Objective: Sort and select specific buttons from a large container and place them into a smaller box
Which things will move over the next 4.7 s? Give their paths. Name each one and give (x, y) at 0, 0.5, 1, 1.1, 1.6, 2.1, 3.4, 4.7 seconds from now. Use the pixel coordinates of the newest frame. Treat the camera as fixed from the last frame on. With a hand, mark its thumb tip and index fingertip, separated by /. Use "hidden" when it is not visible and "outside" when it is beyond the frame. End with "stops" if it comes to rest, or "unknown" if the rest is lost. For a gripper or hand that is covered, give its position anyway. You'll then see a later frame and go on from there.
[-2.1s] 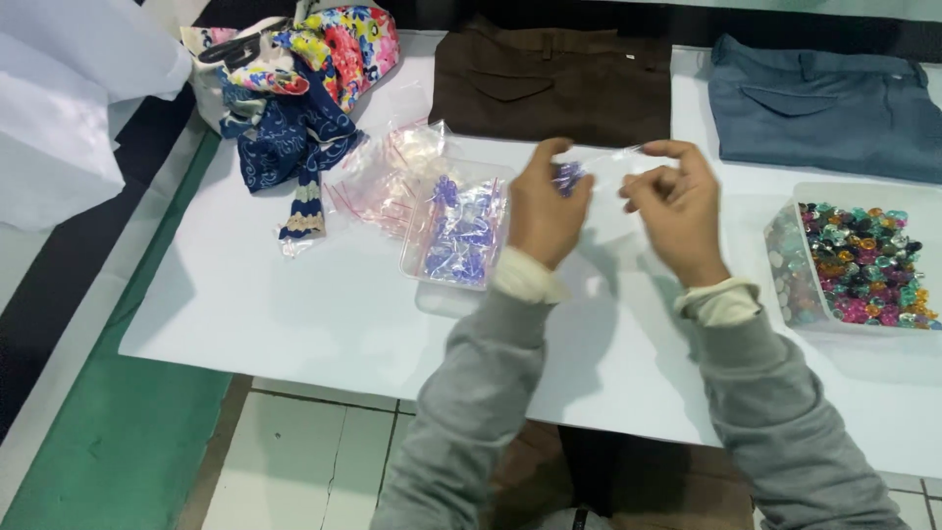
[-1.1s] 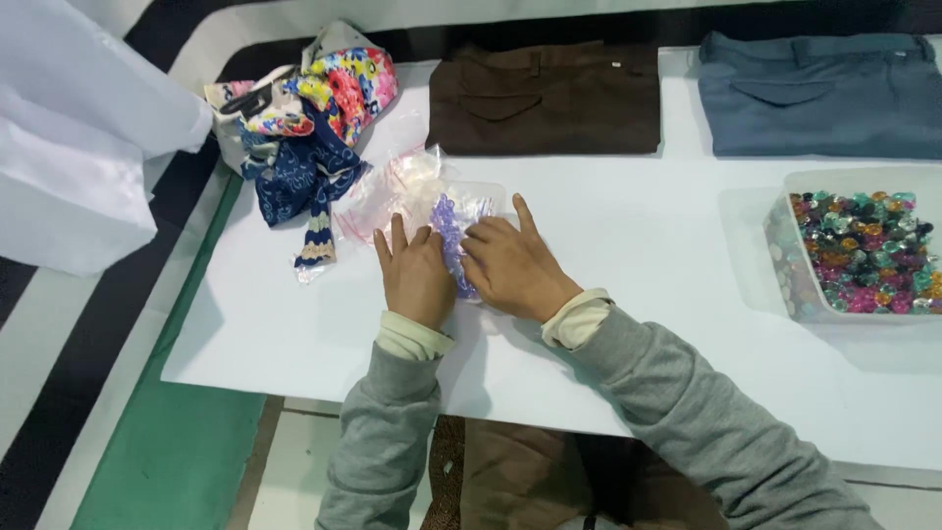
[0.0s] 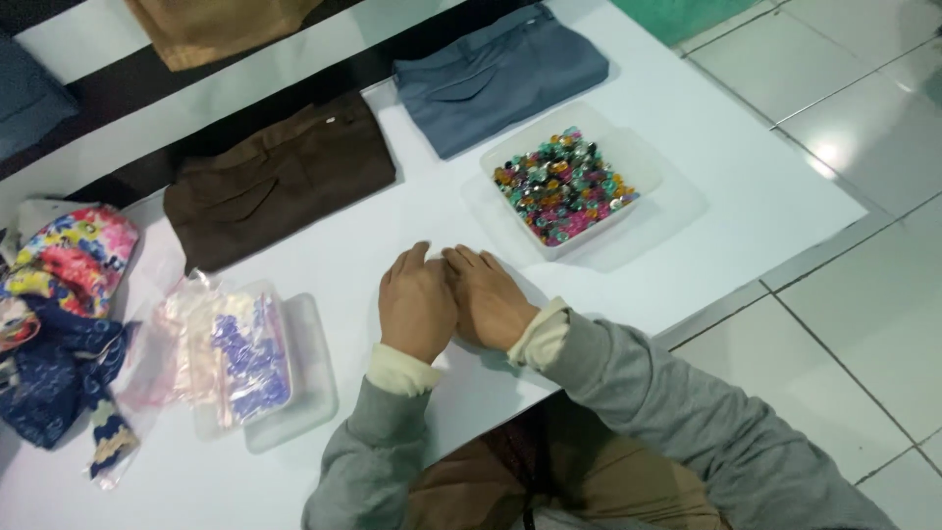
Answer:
left hand: (441, 280)/(440, 269) (528, 209)/(529, 203) (479, 174)/(503, 150) (488, 175)/(514, 154) (544, 209)/(537, 205) (504, 200)/(511, 178) (538, 188)/(540, 173) (507, 175)/(520, 163)
right hand: (450, 303)/(436, 272) (565, 216)/(557, 216) (552, 169)/(534, 160) (557, 163)/(534, 160) (565, 171)/(559, 187) (582, 143)/(558, 151) (581, 133)/(574, 146) (572, 153)/(566, 157)

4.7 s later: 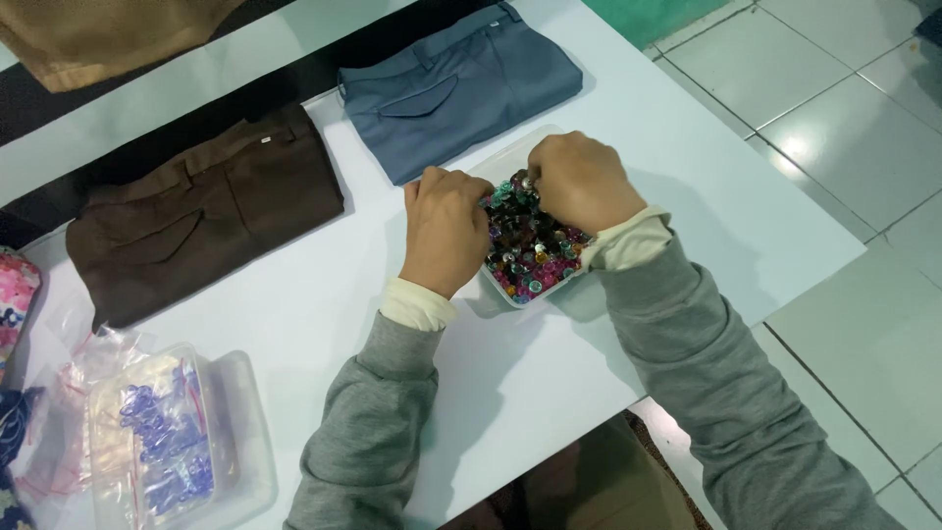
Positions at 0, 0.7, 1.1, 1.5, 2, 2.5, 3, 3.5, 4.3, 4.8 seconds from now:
small purple button: hidden hidden (466, 179) (459, 189) (460, 191) (465, 190) (434, 197) (347, 260) (334, 271) (336, 272)
small purple button: hidden hidden hidden hidden hidden (496, 180) (479, 177) (389, 233) (354, 259) (345, 269)
left hand: (473, 210)/(488, 196) (441, 204)/(468, 179) (467, 194)/(465, 166) (460, 195)/(459, 178) (461, 197)/(459, 187) (467, 198)/(466, 181) (433, 203)/(431, 187) (342, 275)/(342, 264) (328, 289)/(327, 276) (338, 286)/(326, 273)
right hand: (547, 183)/(540, 186) (526, 178)/(523, 183) (479, 180)/(467, 180) (494, 222)/(479, 221) (520, 169)/(515, 173) (489, 156)/(486, 181) (487, 179)/(476, 167) (393, 241)/(375, 229) (357, 263)/(353, 257) (352, 277)/(342, 263)

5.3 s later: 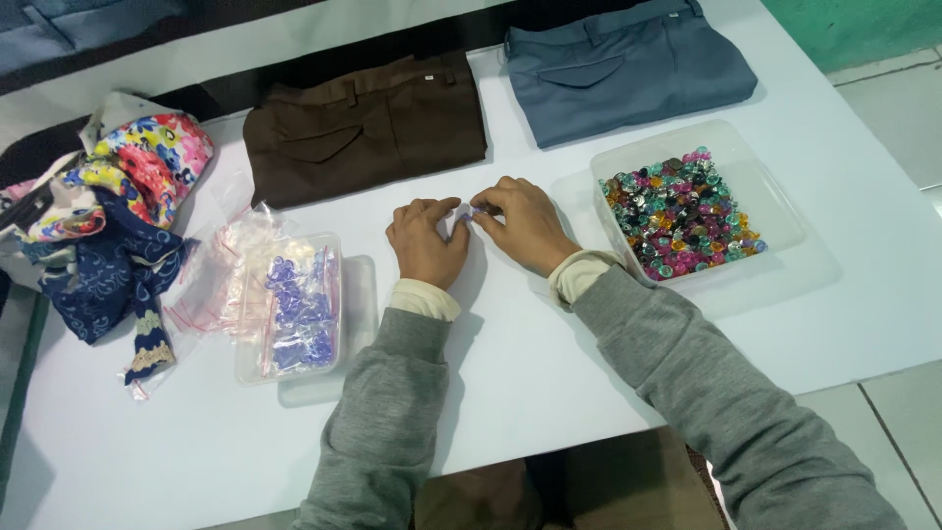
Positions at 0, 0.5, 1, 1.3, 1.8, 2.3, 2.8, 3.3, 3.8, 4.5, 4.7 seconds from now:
small purple button: (471, 211) (470, 213) (479, 216) (487, 216) (489, 213) (492, 210) stops
left hand: (463, 225)/(459, 208) (455, 226)/(455, 214) (463, 226)/(457, 212) (468, 224)/(457, 208) (480, 219)/(454, 181) (565, 230)/(581, 203) (694, 247)/(679, 215) (629, 185)/(637, 181) (637, 202)/(643, 201) (676, 178)/(686, 155) (668, 171)/(676, 151)
right hand: (480, 219)/(476, 208) (477, 222)/(474, 212) (478, 226)/(475, 207) (483, 227)/(482, 199) (488, 234)/(479, 192) (604, 130)/(621, 154) (715, 147)/(728, 164) (716, 128)/(707, 147) (693, 204)/(692, 199) (697, 171)/(677, 166) (689, 159)/(675, 145)

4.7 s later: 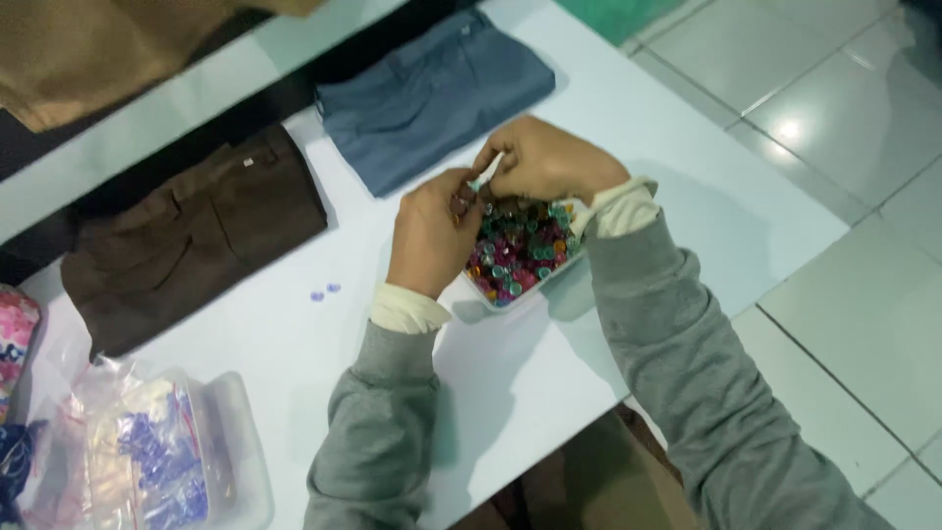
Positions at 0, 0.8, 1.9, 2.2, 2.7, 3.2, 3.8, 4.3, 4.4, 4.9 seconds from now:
left hand: (476, 202)/(478, 180) (474, 244)/(474, 224) (451, 217)/(453, 204) (456, 219)/(457, 209) (483, 233)/(486, 236) (462, 225)/(462, 212) (470, 226)/(469, 218) (460, 210)/(465, 195) (472, 218)/(478, 215) (474, 227)/(474, 217)
right hand: (489, 186)/(477, 173) (526, 198)/(505, 214) (491, 244)/(493, 252) (503, 211)/(505, 220) (527, 160)/(505, 174) (496, 186)/(487, 196) (499, 195)/(515, 214) (498, 161)/(466, 182) (496, 140)/(474, 160) (509, 204)/(499, 207)

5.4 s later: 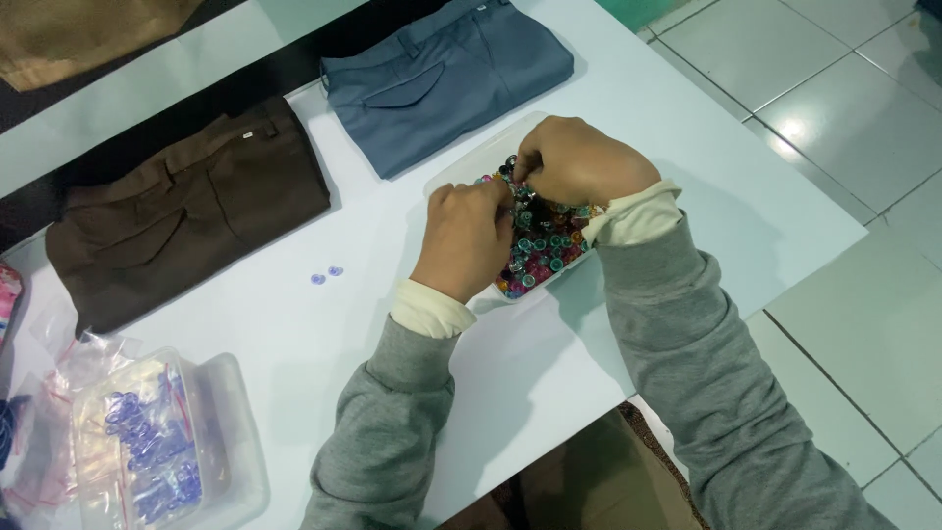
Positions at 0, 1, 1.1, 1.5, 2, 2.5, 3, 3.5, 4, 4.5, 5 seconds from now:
small purple button: hidden (305, 298) (311, 300) (326, 303) (315, 301) (315, 297) (320, 300) (324, 297) (327, 294) stops
small purple button: hidden (393, 163) (325, 272) (331, 301) (322, 300) (328, 293) (331, 298) (334, 295) (337, 291) stops
left hand: (502, 221)/(506, 206) (306, 306)/(303, 297) (314, 311)/(307, 301) (330, 310)/(323, 302) (323, 313)/(315, 298) (318, 305)/(309, 292) (317, 307)/(309, 295) (323, 316)/(309, 296) (368, 290)/(375, 270) (449, 191)/(461, 184) (449, 212)/(474, 207)
right hand: (530, 176)/(524, 185) (387, 179)/(374, 165) (327, 285)/(302, 278) (334, 309)/(325, 307) (331, 305)/(324, 297) (336, 296)/(327, 292) (337, 297)/(326, 280) (297, 356)/(302, 339) (502, 221)/(493, 218) (492, 212)/(492, 209) (541, 180)/(523, 182)

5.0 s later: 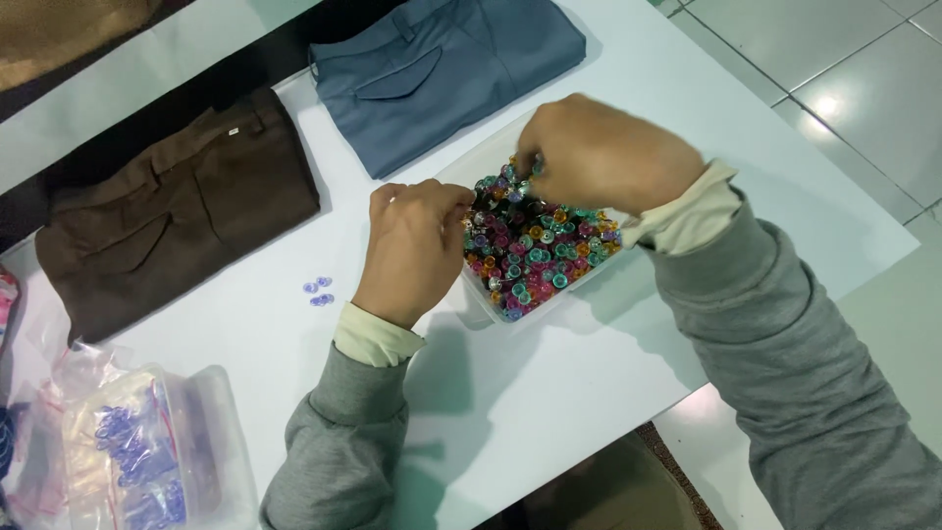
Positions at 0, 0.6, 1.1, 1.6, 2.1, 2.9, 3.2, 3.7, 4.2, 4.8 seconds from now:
left hand: (444, 215)/(472, 209) (458, 200)/(466, 180) (470, 180)/(464, 161) (467, 197)/(470, 198) (470, 201)/(467, 204) (472, 215)/(470, 218) (491, 228)/(482, 224) (536, 280)/(522, 278) (485, 231)/(480, 220) (476, 233)/(470, 221)
right hand: (548, 180)/(527, 180) (496, 167)/(504, 176) (465, 167)/(491, 208) (503, 179)/(515, 202) (489, 189)/(477, 199) (526, 170)/(520, 183) (515, 206)/(508, 223) (528, 205)/(518, 184) (543, 147)/(501, 141) (515, 182)/(513, 199)

